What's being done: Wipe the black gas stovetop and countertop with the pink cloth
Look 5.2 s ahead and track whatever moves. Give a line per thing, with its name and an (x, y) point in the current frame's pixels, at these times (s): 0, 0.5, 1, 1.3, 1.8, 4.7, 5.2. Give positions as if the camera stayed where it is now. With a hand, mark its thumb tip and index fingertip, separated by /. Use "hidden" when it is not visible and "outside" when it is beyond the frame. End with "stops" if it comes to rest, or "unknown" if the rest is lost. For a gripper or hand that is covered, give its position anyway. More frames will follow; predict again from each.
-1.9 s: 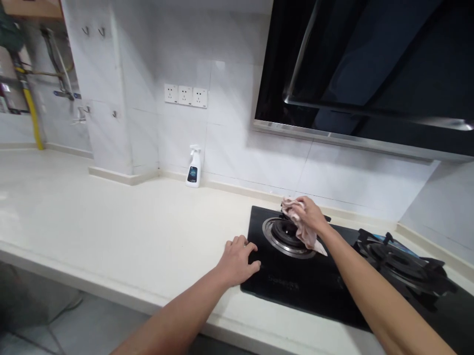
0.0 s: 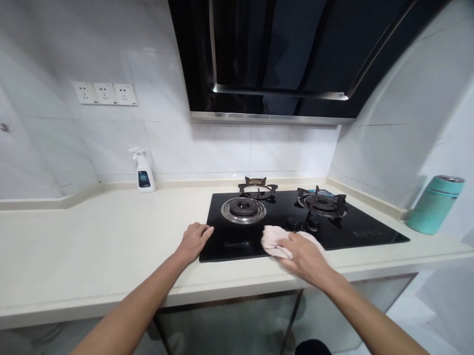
pink cloth: (285, 243) (397, 262) (370, 244) (363, 244) (276, 259) (233, 284) (183, 286)
left hand: (210, 227)/(211, 231) (213, 229)/(212, 232) (213, 230)/(211, 230) (214, 230)/(211, 229) (214, 230)/(211, 228) (242, 313)/(246, 296) (189, 299)/(191, 279)
right hand: (283, 255)/(277, 244) (379, 234)/(380, 237) (388, 225)/(386, 220) (352, 235)/(349, 226) (267, 248)/(268, 248) (287, 264)/(281, 248) (282, 254)/(277, 243)

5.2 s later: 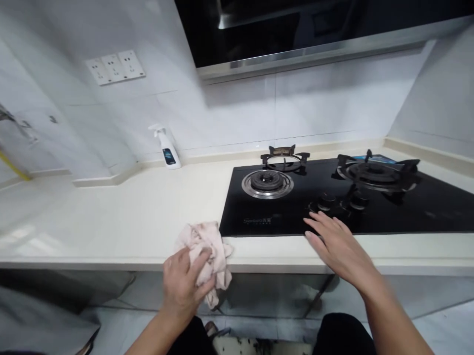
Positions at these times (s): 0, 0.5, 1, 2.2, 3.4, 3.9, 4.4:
pink cloth: (204, 256) (291, 252) (282, 254) (429, 258) (390, 239) (285, 242) (277, 225)
left hand: (209, 269)/(209, 253) (318, 280)/(327, 252) (270, 289)/(273, 243) (272, 259)/(279, 246) (273, 262)/(277, 251) (273, 263)/(269, 243) (273, 258)/(261, 215)
right hand: (310, 235)/(305, 222) (332, 228)/(318, 220) (279, 276)/(273, 244) (437, 243)/(433, 232) (390, 215)/(401, 222) (269, 230)/(271, 224) (264, 201)/(271, 202)

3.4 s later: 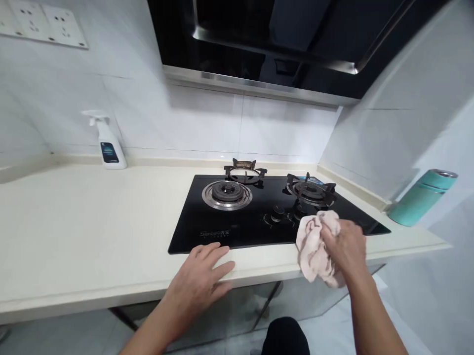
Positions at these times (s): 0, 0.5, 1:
pink cloth: (319, 247) (240, 257) (235, 239)
left hand: (227, 281)/(232, 268) (227, 281)/(225, 260) (228, 276)/(219, 230)
right hand: (319, 227)/(326, 232) (226, 245)/(229, 238) (223, 215)/(230, 215)

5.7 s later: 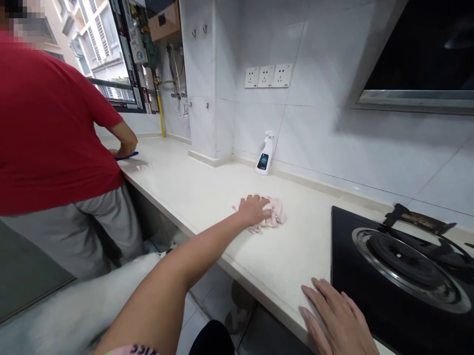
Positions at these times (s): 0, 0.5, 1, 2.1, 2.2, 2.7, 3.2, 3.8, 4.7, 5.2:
pink cloth: (265, 213) (264, 260) (203, 219) (262, 286) (245, 270) (263, 285) outside outside hidden outside
left hand: (272, 214)/(270, 204) (267, 271)/(270, 249) (207, 219)/(208, 209) (246, 302)/(237, 271) (230, 292)/(221, 262) (231, 261)/(233, 246) (292, 263)/(294, 258) (298, 259)/(289, 253) (300, 262)/(291, 255) (301, 265)/(292, 256)

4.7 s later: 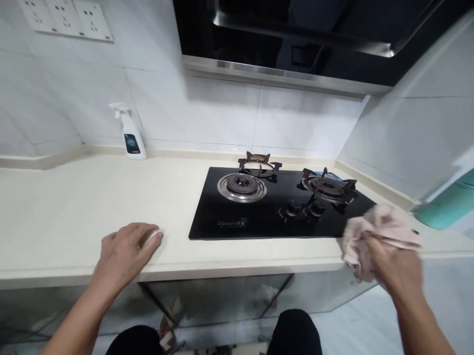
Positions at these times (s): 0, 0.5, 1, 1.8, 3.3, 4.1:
pink cloth: (378, 239) (287, 227) (271, 197) hidden (284, 241) (269, 190)
right hand: (364, 237)/(382, 233) (271, 236)/(274, 229) (270, 177)/(269, 173) unknown

